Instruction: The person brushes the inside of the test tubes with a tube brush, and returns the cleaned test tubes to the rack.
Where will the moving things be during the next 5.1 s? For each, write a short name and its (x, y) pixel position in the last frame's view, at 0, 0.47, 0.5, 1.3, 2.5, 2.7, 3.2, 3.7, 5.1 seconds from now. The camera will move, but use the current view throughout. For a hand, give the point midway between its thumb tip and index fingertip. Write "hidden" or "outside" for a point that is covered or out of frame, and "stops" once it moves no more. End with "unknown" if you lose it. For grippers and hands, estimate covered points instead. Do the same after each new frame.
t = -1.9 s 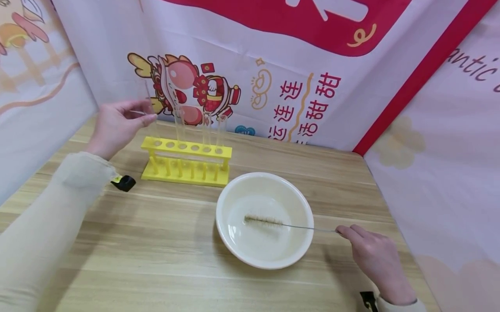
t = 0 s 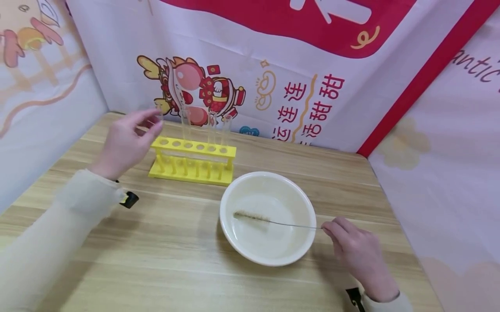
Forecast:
wire test tube brush: (281, 224) (283, 222) (283, 222) (288, 223) (303, 210) (298, 213) (294, 217) (281, 215) (262, 210)
clear glass test tube: (187, 137) (188, 135) (188, 135) (187, 123) (193, 178) (197, 180) (202, 182) (214, 186) (224, 193)
left hand: (160, 117) (187, 128) (187, 129) (190, 130) (206, 183) (209, 186) (215, 189) (223, 190) (237, 200)
right hand: (321, 228) (321, 230) (321, 230) (324, 231) (352, 233) (350, 236) (345, 236) (333, 234) (315, 223)

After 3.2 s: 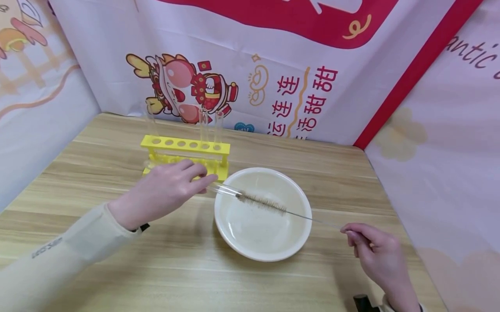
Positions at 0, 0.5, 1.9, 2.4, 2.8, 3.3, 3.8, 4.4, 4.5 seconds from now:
wire test tube brush: (288, 212) (274, 211) (253, 207) (241, 204) (229, 203) (223, 205) stops
clear glass test tube: (193, 180) (205, 184) (216, 191) (221, 197) (226, 200) (221, 203) stops
left hand: (206, 187) (215, 187) (229, 198) (235, 198) (239, 202) (232, 205) stops
right hand: (339, 230) (326, 229) (307, 218) (301, 218) (291, 215) (283, 214) (281, 218) (279, 223) (278, 224)

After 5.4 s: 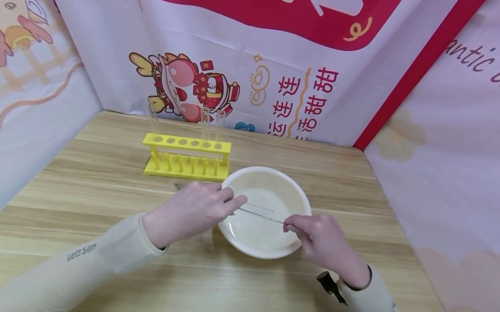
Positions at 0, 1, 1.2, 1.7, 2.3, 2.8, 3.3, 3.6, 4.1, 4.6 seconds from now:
wire test tube brush: (230, 205) (246, 201) (250, 202) (260, 206) (265, 207) (268, 207) (270, 207) (272, 207) (274, 209) (276, 210)
clear glass test tube: (223, 200) (222, 194) (220, 193) (215, 191) (211, 190) (208, 189) stops
left hand: (232, 202) (234, 195) (232, 196) (227, 194) (222, 194) (219, 193) stops
right hand: (282, 226) (297, 222) (298, 223) (303, 224) (307, 223) (309, 223) (311, 223) (313, 223) stops

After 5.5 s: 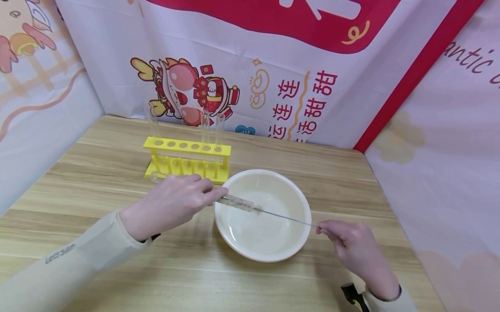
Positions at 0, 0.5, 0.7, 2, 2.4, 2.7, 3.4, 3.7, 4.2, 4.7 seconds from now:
wire test tube brush: (274, 214) (247, 221) (238, 213) (232, 204) (235, 205) (249, 206) (263, 209) (266, 209) (270, 210) (272, 211)
clear glass test tube: (202, 192) (219, 213) (232, 209) (229, 201) (230, 200) (218, 194) (210, 191) (208, 190) stops
left hand: (214, 196) (232, 211) (240, 210) (236, 206) (234, 203) (225, 198) (219, 193) (216, 192) stops
right hand: (316, 229) (307, 229) (304, 225) (290, 223) (291, 227) (297, 229) (307, 228) (309, 229) (313, 230) (316, 231)

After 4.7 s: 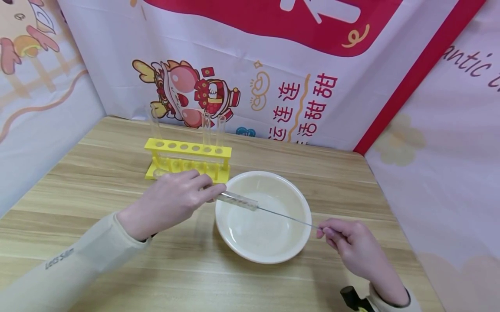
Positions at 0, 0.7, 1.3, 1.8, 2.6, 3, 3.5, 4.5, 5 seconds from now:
wire test tube brush: (273, 212) (277, 214) (278, 215) (276, 220) (253, 227) (234, 220) (231, 212) (240, 206) (257, 211)
clear glass test tube: (205, 190) (206, 190) (204, 191) (203, 196) (217, 212) (230, 216) (228, 210) (222, 199) (212, 195)
left hand: (215, 193) (215, 194) (213, 195) (213, 198) (227, 212) (233, 213) (237, 211) (231, 200) (221, 198)
right hand: (316, 232) (321, 233) (320, 234) (320, 237) (308, 236) (295, 229) (293, 220) (297, 225) (304, 230)

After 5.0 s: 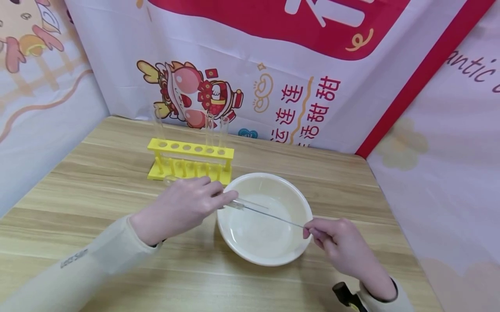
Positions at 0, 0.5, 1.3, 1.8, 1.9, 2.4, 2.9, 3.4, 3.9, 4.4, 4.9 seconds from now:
wire test tube brush: (259, 212) (268, 215) (281, 219) (284, 220) (285, 222) (293, 224) (317, 225) (316, 226) (310, 232) (305, 231) (303, 232)
clear glass test tube: (215, 196) (211, 194) (207, 195) (207, 194) (209, 196) (215, 194) (204, 185) (205, 186) (180, 123) (178, 111) (184, 125)
left hand: (224, 199) (221, 197) (217, 198) (216, 199) (217, 198) (220, 196) (214, 192) (215, 191) (186, 131) (182, 111) (186, 118)
right hand: (305, 233) (311, 235) (323, 238) (327, 239) (329, 241) (337, 243) (360, 244) (359, 247) (354, 250) (350, 250) (346, 250)

